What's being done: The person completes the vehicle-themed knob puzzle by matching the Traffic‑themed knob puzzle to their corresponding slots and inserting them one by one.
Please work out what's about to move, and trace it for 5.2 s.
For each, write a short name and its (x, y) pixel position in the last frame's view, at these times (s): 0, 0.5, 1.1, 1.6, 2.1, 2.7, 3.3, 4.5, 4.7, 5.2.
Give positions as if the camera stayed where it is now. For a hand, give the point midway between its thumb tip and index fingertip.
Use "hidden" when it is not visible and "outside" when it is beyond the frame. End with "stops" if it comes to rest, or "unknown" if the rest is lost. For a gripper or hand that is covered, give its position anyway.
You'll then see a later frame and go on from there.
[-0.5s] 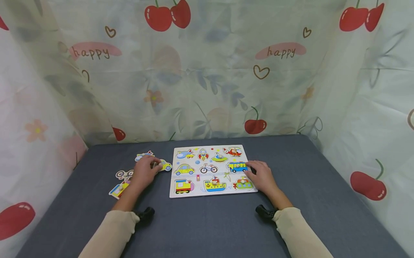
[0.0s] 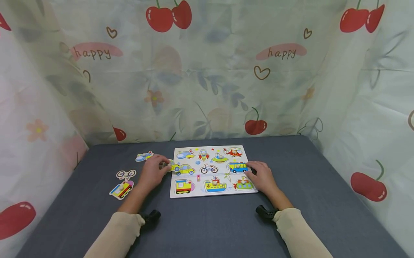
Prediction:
yellow car puzzle piece: (171, 166) (178, 168) (183, 168) stops
left hand: (172, 164) (178, 165) (185, 165) (187, 166) (186, 166) (187, 168) (187, 169) (168, 158) (165, 157) (159, 153)

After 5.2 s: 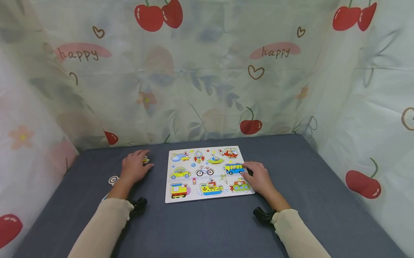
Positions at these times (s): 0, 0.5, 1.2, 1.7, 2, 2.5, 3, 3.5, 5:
blue and yellow aircraft puzzle piece: (143, 160) (143, 160) (140, 160) (140, 160) (141, 160) (146, 158) (156, 156) (164, 157) (180, 156)
left hand: (153, 157) (147, 157) (142, 158) (140, 160) (140, 160) (145, 158) (155, 155) (164, 154) (178, 154)

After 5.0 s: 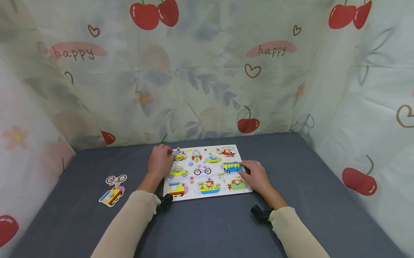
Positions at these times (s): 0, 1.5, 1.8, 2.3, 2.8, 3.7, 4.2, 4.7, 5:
left hand: (176, 153) (178, 153) (178, 154) (178, 154) (176, 156) (165, 166) (149, 174) (134, 177) (127, 178)

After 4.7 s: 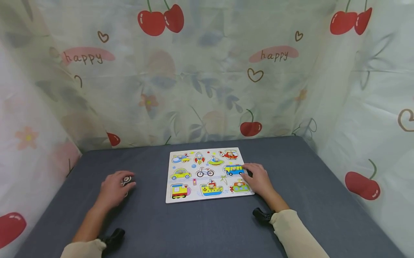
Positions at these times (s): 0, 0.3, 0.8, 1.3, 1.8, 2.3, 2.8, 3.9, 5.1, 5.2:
bicycle puzzle piece: (125, 179) (125, 179) (120, 180) (120, 180) (121, 180) (124, 177) (130, 177) (151, 181) (172, 181) (175, 181)
left hand: (138, 177) (132, 179) (126, 179) (126, 179) (126, 179) (130, 177) (136, 175) (157, 176) (179, 177) (180, 176)

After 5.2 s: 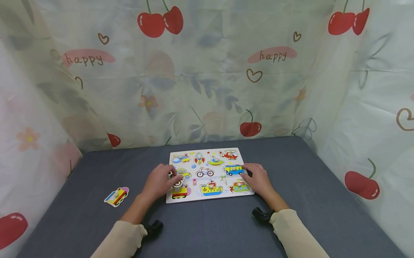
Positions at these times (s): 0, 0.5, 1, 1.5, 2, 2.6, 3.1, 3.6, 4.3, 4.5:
bicycle puzzle piece: (175, 181) (186, 180) (194, 178) (199, 177) (201, 175) (202, 175) (203, 173) stops
left hand: (180, 176) (191, 176) (198, 176) (201, 174) (202, 173) (202, 172) (204, 171) stops

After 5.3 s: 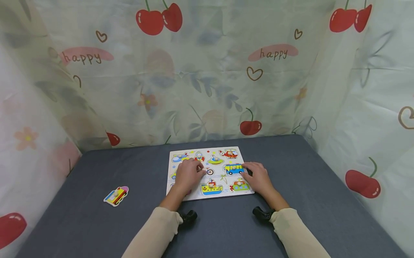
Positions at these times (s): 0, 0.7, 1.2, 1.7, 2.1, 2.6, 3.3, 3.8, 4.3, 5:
left hand: (205, 169) (198, 173) (188, 180) (180, 184) (172, 185) (158, 188) (141, 188) (133, 189) (124, 192) (120, 193)

